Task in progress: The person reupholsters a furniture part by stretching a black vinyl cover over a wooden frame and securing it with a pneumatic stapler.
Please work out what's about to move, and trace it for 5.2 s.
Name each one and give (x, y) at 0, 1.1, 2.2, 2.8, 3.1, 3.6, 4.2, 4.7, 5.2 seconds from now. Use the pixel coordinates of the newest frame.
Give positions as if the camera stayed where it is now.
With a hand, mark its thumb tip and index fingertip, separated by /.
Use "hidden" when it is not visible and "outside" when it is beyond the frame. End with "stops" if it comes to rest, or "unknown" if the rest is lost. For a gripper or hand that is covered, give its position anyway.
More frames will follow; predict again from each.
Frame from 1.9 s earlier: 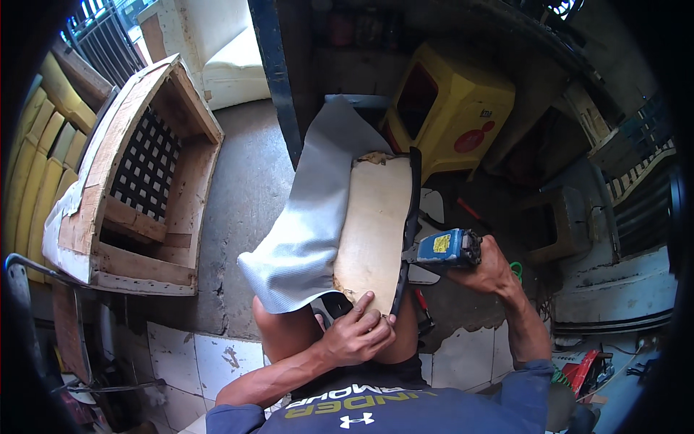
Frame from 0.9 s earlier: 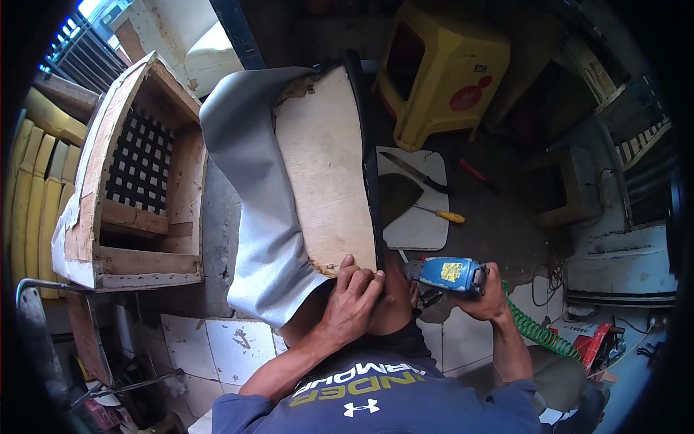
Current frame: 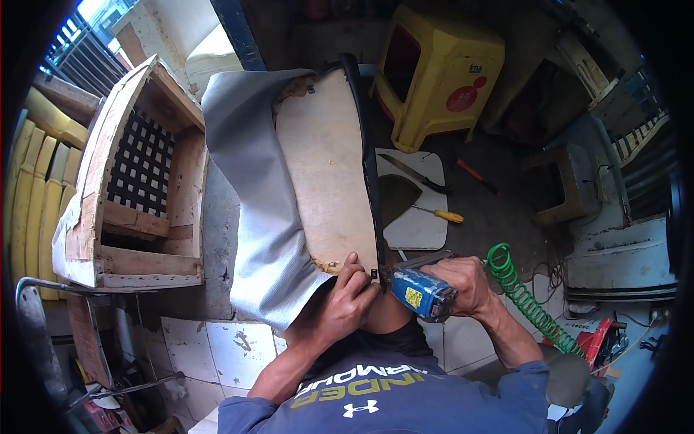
wooden panel with black vinyl cover: (320, 179) (318, 180) (328, 216) (401, 272) (401, 323) (397, 303) (360, 281) (349, 294) (352, 299)
blue pneumatic stapler with green hose: (419, 291) (418, 315) (445, 283) hidden hidden hidden hidden hidden hidden
left hand: (370, 298)/(379, 287) (373, 291)/(375, 283) (357, 296)/(380, 274) (240, 330)/(244, 314) (295, 382)/(294, 367) (421, 268)/(422, 255) (356, 225)/(340, 217) (347, 206)/(342, 164) (345, 195)/(345, 191)
right hand: (426, 298)/(424, 274) (416, 325)/(422, 301) (450, 292)/(461, 276) (536, 179)/(475, 146) (514, 205)/(447, 216) (451, 160)/(403, 181) (372, 222)/(385, 182) (361, 202)/(363, 197) (364, 193)/(370, 200)

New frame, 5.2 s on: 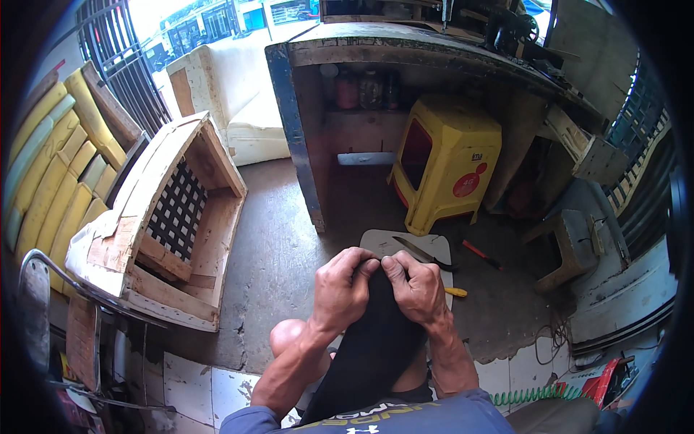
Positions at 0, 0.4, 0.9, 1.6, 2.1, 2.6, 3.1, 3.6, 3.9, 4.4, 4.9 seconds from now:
wooden panel with black vinyl cover: (371, 342) (371, 341) (380, 347) (381, 321) (378, 318) (373, 316) (372, 318) (368, 319) (365, 323) (372, 323) (372, 329)
blue pneumatic stapler with green hose: hidden hidden (466, 350) (466, 350) (466, 350) (466, 350) (457, 356) (452, 359) (451, 359) (497, 312) (482, 316)
left hand: (372, 260)/(371, 257) (368, 250)/(366, 257) (386, 268)/(405, 286) (454, 302)/(442, 299) (438, 306)/(432, 302) (434, 310)/(434, 307) (435, 312)/(435, 306) (432, 323)/(434, 310) (434, 324)/(432, 313) (442, 326)/(439, 316) (445, 331)/(440, 323)
right hand: (386, 259)/(390, 266) (383, 261)/(391, 271) (413, 262)/(405, 279) (459, 254)/(440, 232) (454, 329)/(456, 322) (440, 311)/(436, 288) (440, 311)/(436, 302) (454, 356)/(466, 340) (447, 371)/(463, 356) (505, 316)/(488, 290) (502, 302)/(480, 294)

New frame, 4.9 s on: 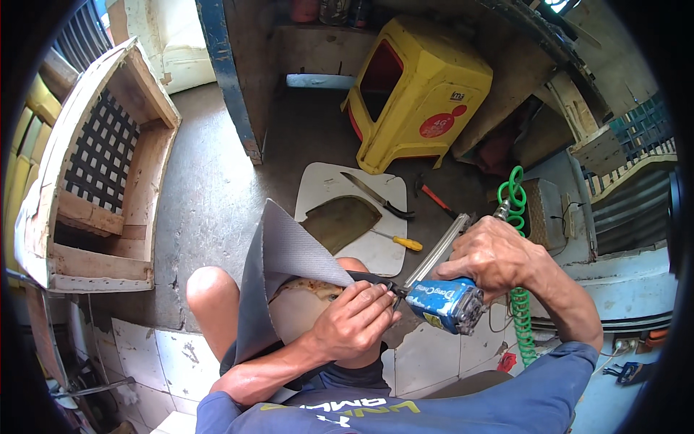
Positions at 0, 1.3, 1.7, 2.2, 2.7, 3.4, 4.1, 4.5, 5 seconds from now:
wooden panel with black vinyl cover: (304, 306) (294, 305) (298, 298) (294, 303) (290, 301) (288, 298) (284, 297) (286, 301) (291, 298)
blue pneumatic stapler with green hose: (442, 301) (432, 281) (437, 311) (414, 303) (417, 304) (404, 313) (389, 322) (388, 332) (382, 345)
left hand: (395, 314)/(389, 305) (375, 296)/(367, 296) (370, 279)/(360, 280) (368, 276)/(359, 276) (356, 290)/(351, 282) (356, 288)/(347, 280) (344, 304)/(339, 297) (344, 311)/(335, 307) (332, 329)/(327, 326)
right hand: (469, 288)/(444, 275) (442, 290)/(430, 261) (432, 322)/(434, 288) (421, 318)/(425, 298) (408, 322)/(412, 300) (400, 332)/(404, 307) (387, 336)/(391, 317) (385, 346)/(390, 329) (375, 359)/(380, 337)

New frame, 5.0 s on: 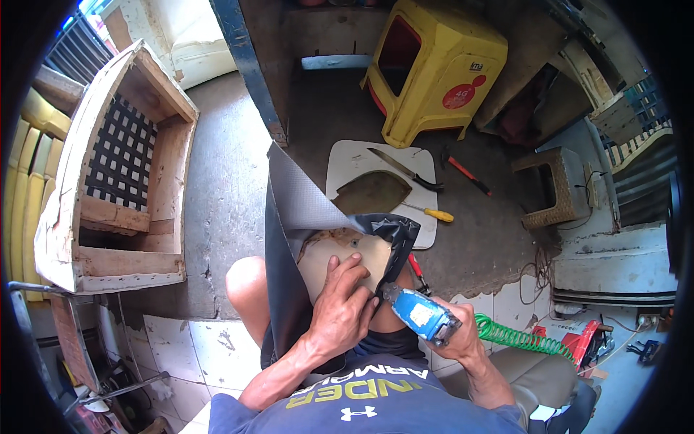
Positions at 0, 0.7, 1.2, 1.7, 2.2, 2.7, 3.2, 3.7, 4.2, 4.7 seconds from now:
wooden panel with black vinyl cover: (331, 273) (330, 273) (334, 271) (340, 267) (343, 277) (350, 275) (350, 278) (331, 273) (143, 185) (244, 209)
blue pneumatic stapler with green hose: (423, 315) (411, 328) (398, 347) (455, 292) (435, 306) (426, 335) stops
right hand: (416, 330)/(421, 307) (409, 338)/(414, 317) (397, 355)/(403, 330) (441, 309)/(449, 299) (433, 313)/(445, 301) (414, 259)/(431, 225) (424, 260)/(426, 227) (453, 263)/(429, 212) (349, 266)/(345, 209) (391, 237)/(396, 192)

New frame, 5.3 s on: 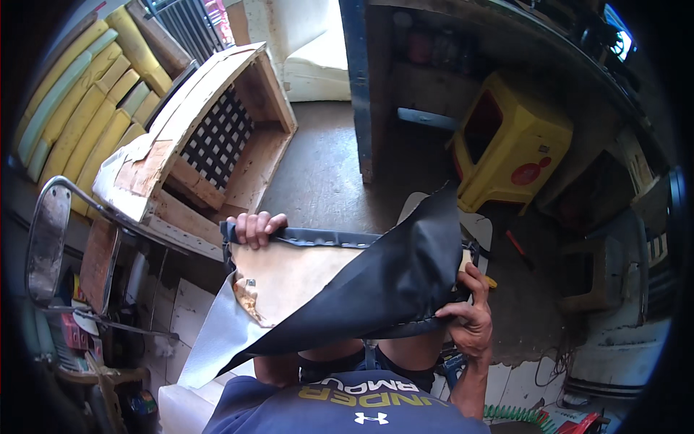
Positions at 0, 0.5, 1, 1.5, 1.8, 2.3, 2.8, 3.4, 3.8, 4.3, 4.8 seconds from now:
right hand: (447, 323)/(440, 313) (442, 338)/(454, 309) (444, 361)/(444, 349) (445, 357)/(441, 348) (447, 350)/(444, 342) (437, 322)/(443, 312) (439, 320)/(444, 311) (446, 322)/(451, 313) stops

